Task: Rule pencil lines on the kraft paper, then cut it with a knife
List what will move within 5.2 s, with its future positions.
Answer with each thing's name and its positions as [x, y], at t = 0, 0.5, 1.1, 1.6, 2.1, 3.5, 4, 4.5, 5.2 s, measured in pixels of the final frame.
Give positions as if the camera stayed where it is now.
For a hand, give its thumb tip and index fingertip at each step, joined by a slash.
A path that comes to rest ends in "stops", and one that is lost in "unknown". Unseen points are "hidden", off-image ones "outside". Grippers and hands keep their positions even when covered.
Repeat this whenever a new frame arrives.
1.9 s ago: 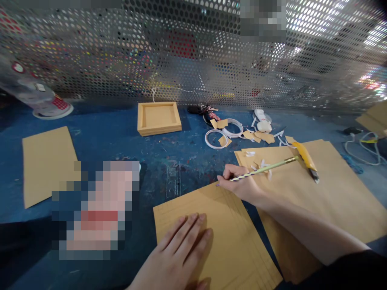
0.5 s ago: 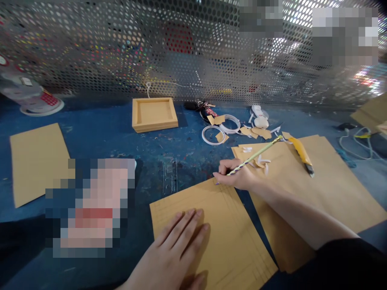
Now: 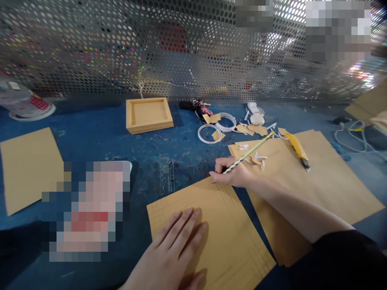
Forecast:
green patterned pencil: [243, 157] [244, 156] [243, 154] [241, 153] [270, 164] [271, 154] [238, 162] stops
kraft paper sheet with ruled lines: [211, 237] [211, 237] [211, 237] [211, 237] [211, 237] [239, 217] [232, 216] stops
left hand: [197, 260]/[206, 226] [197, 261]/[206, 225] [196, 260]/[207, 224] [197, 262]/[208, 225] [198, 261]/[206, 225] [203, 271]/[208, 226] [203, 271]/[208, 225] [202, 264]/[207, 225] [203, 269]/[208, 226]
right hand: [211, 174]/[223, 177] [212, 175]/[224, 176] [214, 175]/[226, 175] [214, 176]/[226, 175] [227, 148]/[224, 156] [249, 139]/[255, 143] [192, 173]/[204, 173] [198, 171]/[212, 174] [200, 170]/[212, 174]

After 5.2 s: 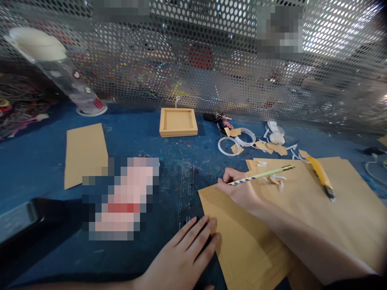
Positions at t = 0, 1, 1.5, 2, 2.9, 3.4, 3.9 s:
green patterned pencil: [256, 176] [253, 173] [252, 172] [253, 167] [235, 156] [234, 157] [230, 154]
right hand: [218, 180]/[230, 185] [219, 181]/[228, 184] [220, 183]/[229, 185] [216, 175]/[229, 180] [205, 178]/[218, 179] [206, 177]/[218, 179] [209, 177]/[222, 177]

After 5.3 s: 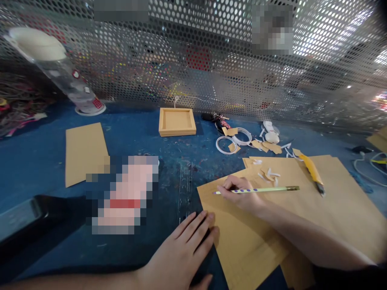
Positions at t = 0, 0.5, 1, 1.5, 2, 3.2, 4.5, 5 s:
green patterned pencil: [256, 190] [257, 191] [258, 188] [258, 189] [257, 191] [254, 156] stops
kraft paper sheet with ruled lines: [245, 225] [245, 225] [245, 225] [245, 225] [245, 225] [245, 225] [250, 236] [243, 237]
left hand: [199, 273]/[219, 233] [200, 272]/[218, 232] [201, 271]/[219, 232] [202, 272]/[220, 232] [200, 273]/[220, 233] [204, 256]/[206, 218] [198, 236]/[202, 213] [196, 237]/[208, 223]
right hand: [219, 188]/[229, 194] [218, 187]/[229, 193] [220, 185]/[230, 191] [219, 187]/[230, 192] [219, 187]/[229, 192] [263, 159]/[263, 162] [230, 180]/[232, 179] [292, 158]/[293, 161]

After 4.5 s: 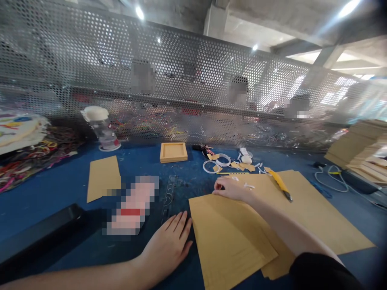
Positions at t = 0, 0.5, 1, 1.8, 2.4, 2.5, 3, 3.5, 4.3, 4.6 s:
yellow utility knife: [281, 184] hidden hidden [259, 215] [248, 237] [249, 241] [247, 245] [241, 251] stops
kraft paper sheet with ruled lines: [229, 233] [221, 233] stops
left hand: [188, 238]/[192, 220] [187, 240]/[196, 228] [190, 240]/[196, 226] [189, 241]/[192, 224] outside/[211, 286] outside/[212, 288] outside stops
right hand: [214, 192]/[216, 192] [259, 172]/[260, 174] unknown

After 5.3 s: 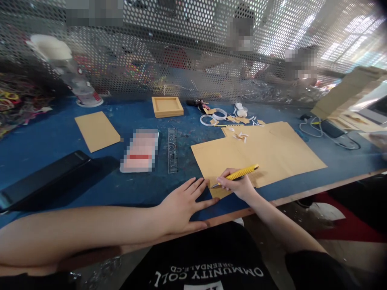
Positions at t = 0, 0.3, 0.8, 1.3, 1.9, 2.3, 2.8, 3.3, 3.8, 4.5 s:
yellow utility knife: [237, 175] [237, 175] [237, 174] [239, 174] [239, 173] [241, 172] [243, 172] [246, 172] [246, 172] [253, 171]
right hand: [217, 178]/[221, 184] [217, 178]/[221, 183] [217, 178]/[222, 183] [219, 177]/[224, 182] [221, 177]/[225, 182] [224, 176]/[227, 181] [226, 176]/[229, 180] [228, 174]/[231, 179] [228, 173]/[231, 178] [241, 168]/[237, 170]

